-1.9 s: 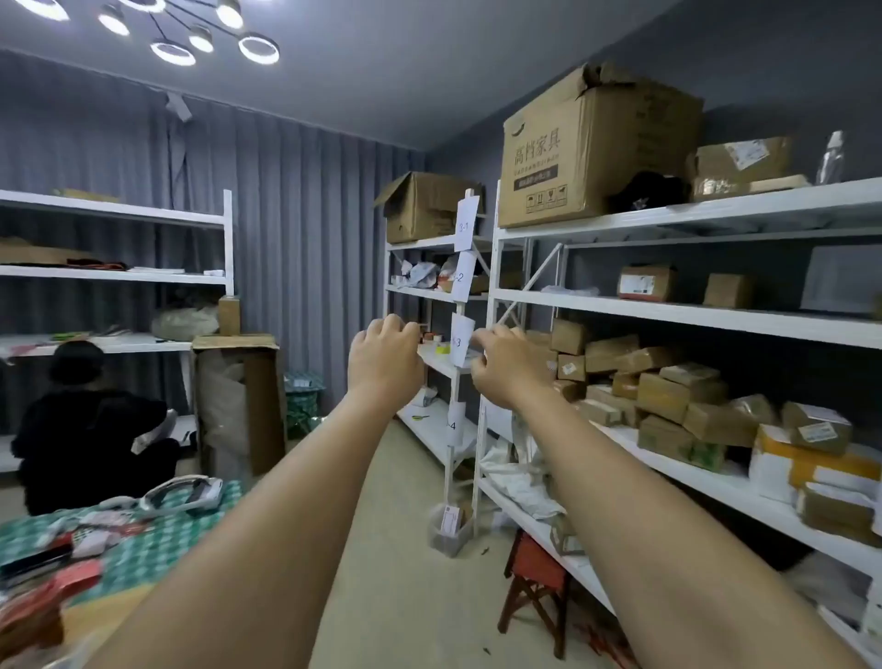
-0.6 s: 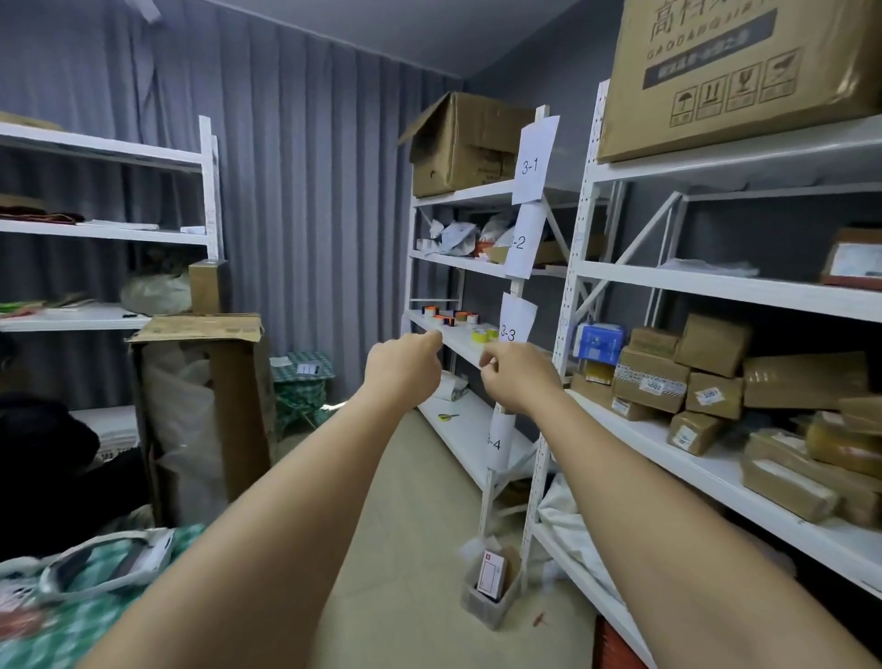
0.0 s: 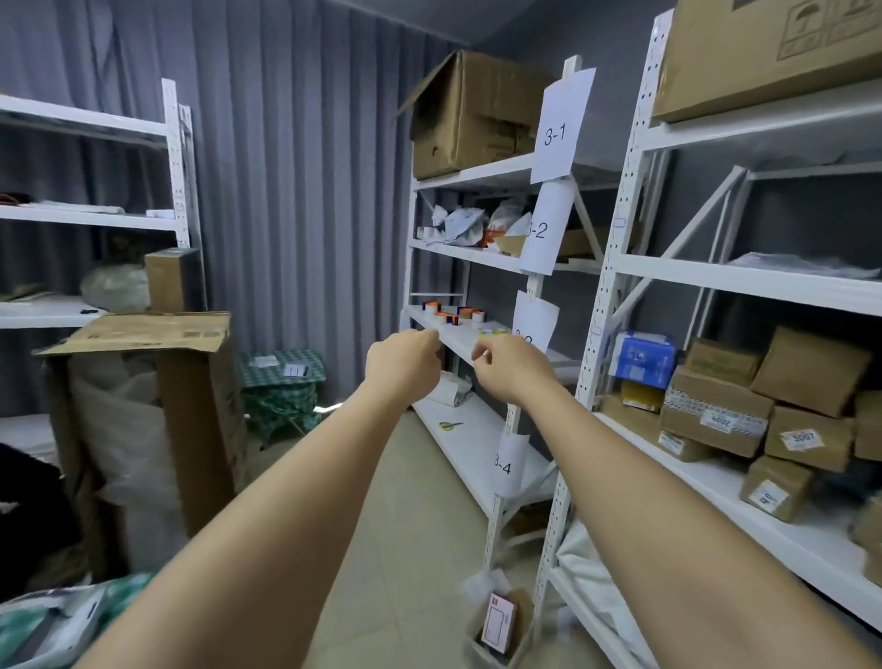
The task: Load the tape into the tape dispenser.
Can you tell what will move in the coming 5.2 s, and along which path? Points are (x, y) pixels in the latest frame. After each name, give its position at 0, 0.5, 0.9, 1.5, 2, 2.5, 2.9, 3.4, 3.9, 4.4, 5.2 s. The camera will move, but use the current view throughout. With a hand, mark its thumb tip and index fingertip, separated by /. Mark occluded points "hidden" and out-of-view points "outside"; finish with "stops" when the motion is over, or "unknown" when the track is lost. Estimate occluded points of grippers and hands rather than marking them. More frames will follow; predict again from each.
left hand: (419, 346)/(425, 348) (401, 320)/(405, 325) (384, 315)/(389, 319) (374, 297)/(375, 303) (364, 288)/(366, 291) (377, 289)/(379, 292) (407, 286)/(408, 288) (429, 292)/(432, 293) (444, 296)/(446, 297) (461, 309)/(463, 311) (470, 322)/(474, 321)
right hand: (489, 354)/(472, 357) (457, 324)/(447, 326) (433, 322)/(426, 326) (412, 301)/(406, 304) (395, 293)/(390, 296) (399, 295)/(396, 298) (422, 298)/(424, 297) (442, 304)/(444, 305) (450, 311)/(453, 311) (471, 326)/(477, 320) (475, 337)/(489, 326)

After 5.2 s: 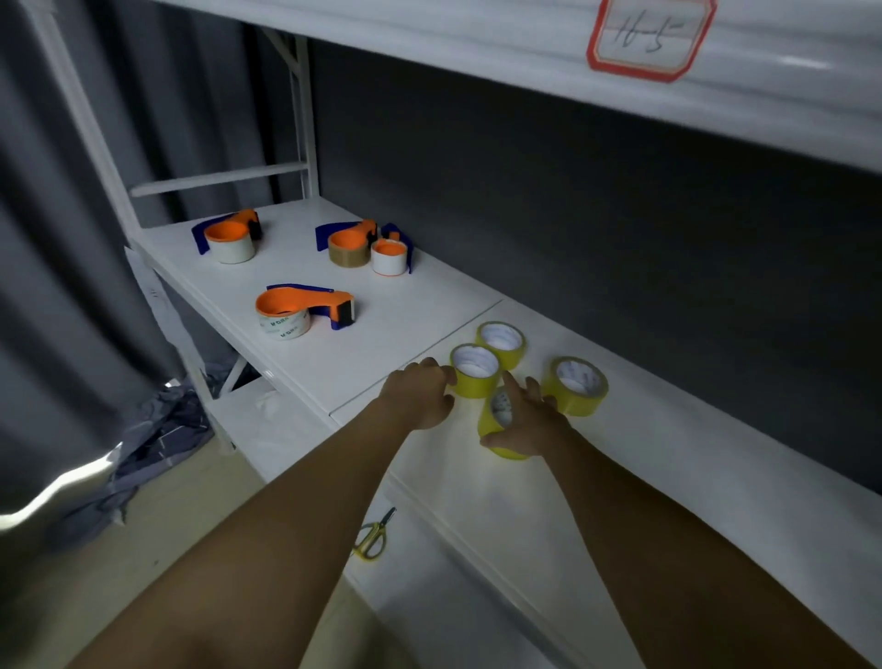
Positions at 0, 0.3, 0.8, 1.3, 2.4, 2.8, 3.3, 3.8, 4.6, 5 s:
yellow tape roll: (502, 425) (500, 420) (469, 405) (381, 374) (302, 296) (293, 266) (213, 220) (202, 230) (184, 207) (184, 207)
orange and blue tape dispenser: (305, 305) (305, 305) (305, 305) (305, 305) (305, 305) (290, 291) (210, 233) (162, 188) (176, 180) (158, 185)
empty white tape core with green print: (284, 323) (284, 323) (284, 323) (284, 323) (285, 311) (285, 307) (190, 246) (141, 196) (155, 175) (123, 155)
left hand: (451, 392)/(453, 371) (436, 402)/(439, 384) (413, 379)/(417, 364) (318, 360)/(327, 346) (277, 320)/(288, 293) (271, 291)/(275, 290) (164, 225)/(174, 231) (127, 161)/(121, 171) (136, 141)/(143, 146) (99, 130)/(122, 141)
right hand: (478, 442)/(504, 367) (478, 437)/(504, 375) (445, 422)/(477, 360) (360, 393)/(391, 329) (295, 314)/(330, 262) (291, 288)/(324, 241) (223, 237)/(270, 207) (221, 254)/(256, 222) (155, 162)/(153, 139) (131, 151)/(133, 149)

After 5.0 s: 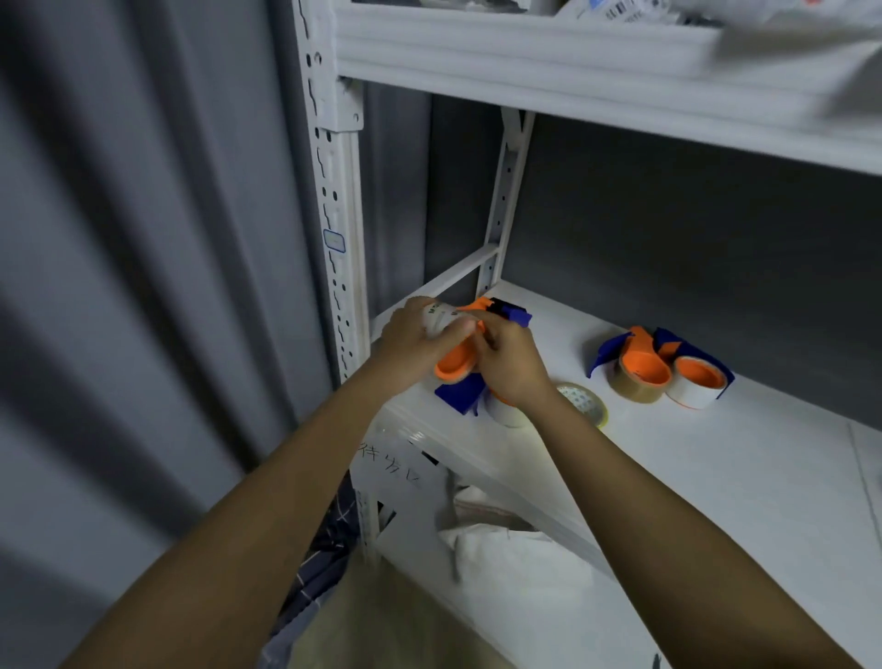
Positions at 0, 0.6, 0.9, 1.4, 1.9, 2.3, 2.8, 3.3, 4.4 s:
orange and blue tape dispenser: (471, 353) (447, 340) (441, 335) (434, 346) (432, 312) (426, 328) (401, 369) (409, 377) (444, 390)
empty white tape core with green print: (441, 324) (417, 323) (422, 315) (426, 304) (431, 270) (425, 286) (403, 331) (403, 348) (486, 381)
left hand: (474, 317)/(450, 309) (405, 313)/(401, 296) (420, 302)/(399, 272) (420, 279)/(410, 262) (425, 242)/(418, 215) (410, 261)/(412, 231) (396, 317)/(397, 288) (382, 338)/(390, 300) (465, 334)/(470, 338)
right hand: (470, 325)/(455, 314) (448, 315)/(434, 307) (437, 317)/(425, 298) (452, 307)/(439, 285) (454, 284)/(442, 242) (438, 292)/(432, 254) (415, 344)/(410, 307) (418, 353)/(407, 322) (506, 366)/(490, 343)

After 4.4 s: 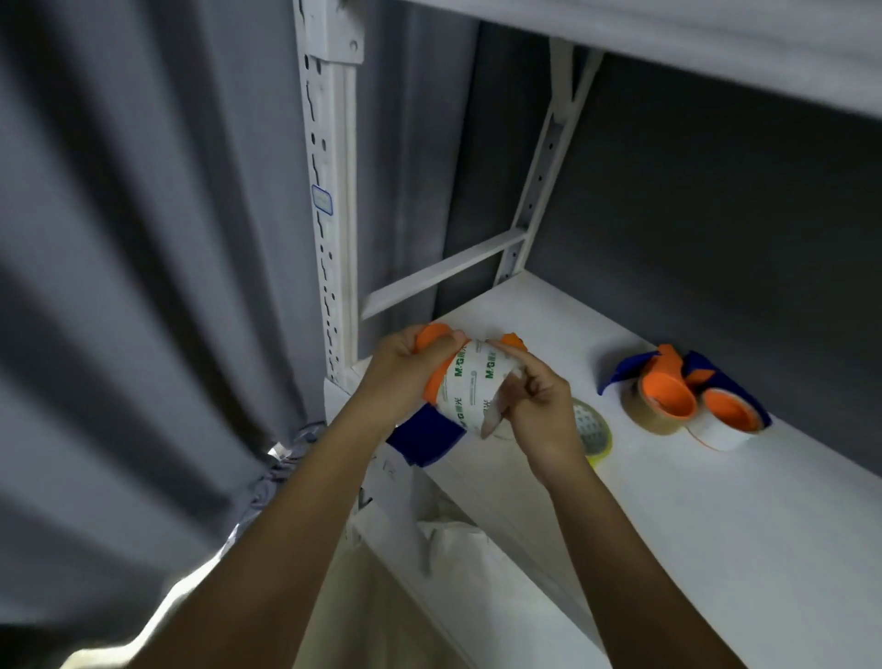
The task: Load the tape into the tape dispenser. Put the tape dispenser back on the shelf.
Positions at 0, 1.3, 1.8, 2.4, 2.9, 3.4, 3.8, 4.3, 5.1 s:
yellow tape roll: (590, 433) (590, 433) (577, 446) (626, 387) (543, 422) (501, 461) (578, 406) (624, 387) (549, 368)
orange and blue tape dispenser: (431, 388) (507, 371) (505, 380) (508, 398) (459, 400) (422, 408) (458, 383) (521, 356) (502, 377)
empty white tape core with green print: (477, 386) (640, 452) (641, 435) stops
left hand: (456, 331)/(461, 336) (521, 335)/(522, 343) (519, 344)/(514, 341) (498, 341)/(501, 339) (435, 327)/(445, 317) (399, 346)/(430, 341) (412, 317)/(442, 306) (507, 310)/(528, 298) (518, 340)/(520, 322)
right hand: (502, 374)/(485, 346) (663, 451)/(665, 458) (543, 460)/(573, 384) (582, 367)/(623, 323) (505, 395)/(540, 341) (498, 401)/(509, 362) (566, 352)/(569, 316) (566, 347)/(596, 310) (584, 349)/(535, 347)

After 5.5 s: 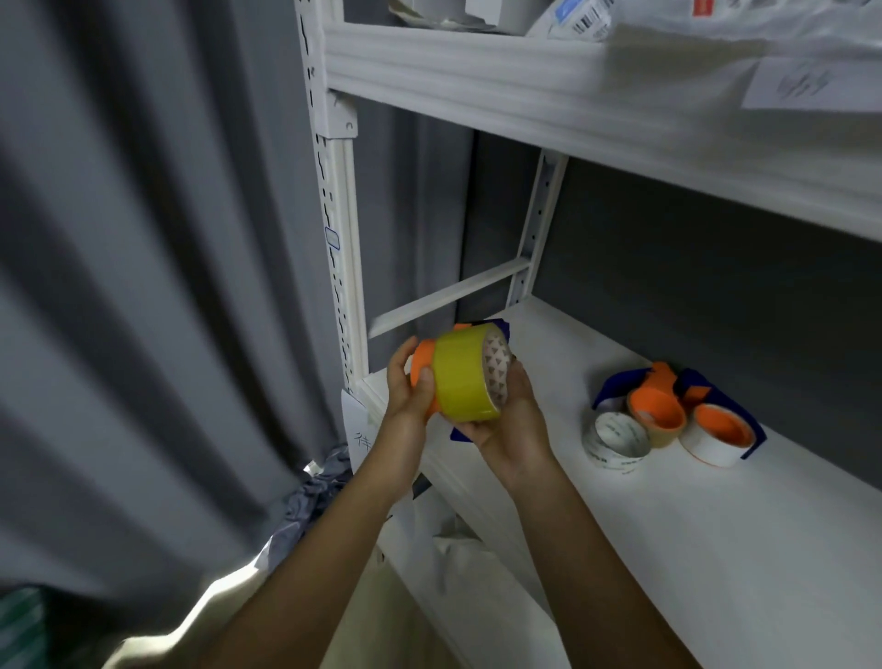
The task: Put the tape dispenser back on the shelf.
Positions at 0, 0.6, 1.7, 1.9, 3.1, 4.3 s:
yellow tape roll: (470, 372) (466, 360) (460, 350) (465, 365) (459, 378) (474, 349)
orange and blue tape dispenser: (431, 372) (486, 330) (503, 304) (490, 304) (451, 434) (505, 302)
left hand: (426, 365)/(425, 337) (449, 333)/(446, 348) (485, 392)/(456, 351) (474, 365)/(481, 338) (449, 379)/(477, 345) (459, 322)/(484, 318)
right hand: (506, 362)/(479, 360) (511, 340)/(487, 345) (481, 336)/(478, 309) (492, 332)/(477, 315) (453, 387)/(470, 322) (452, 405)/(504, 284)

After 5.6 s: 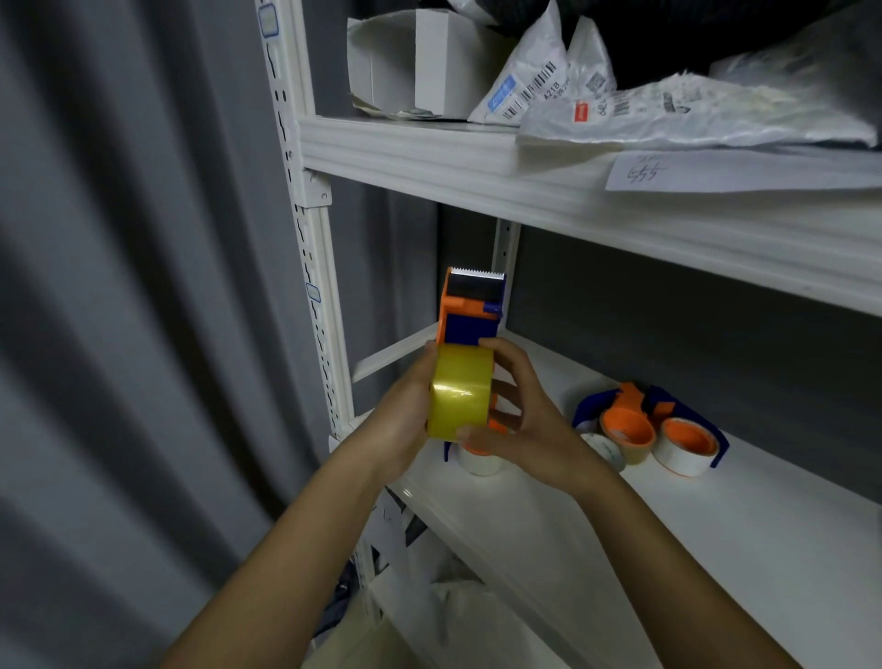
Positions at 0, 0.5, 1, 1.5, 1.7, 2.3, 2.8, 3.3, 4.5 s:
yellow tape roll: (460, 392) (469, 391) (474, 395) (475, 396) (473, 402) (477, 399) (464, 399) (449, 401) (461, 402)
orange and blue tape dispenser: (469, 334) (476, 328) (481, 333) (482, 335) (477, 344) (490, 333) (471, 337) (455, 343) (457, 347)
left hand: (437, 340)/(470, 353) (444, 347)/(464, 345) (454, 355)/(478, 354) (450, 344)/(473, 361) (444, 349)/(476, 368) (454, 344)/(474, 353) (430, 355)/(460, 358) (424, 347)/(457, 355) (439, 360)/(472, 373)
right hand: (454, 431)/(473, 345) (479, 354)/(482, 341) (480, 336)/(463, 347) (473, 377)/(490, 335) (459, 402)/(482, 347) (491, 358)/(481, 338) (461, 359)/(462, 352) (427, 435)/(457, 352) (463, 409)/(458, 386)

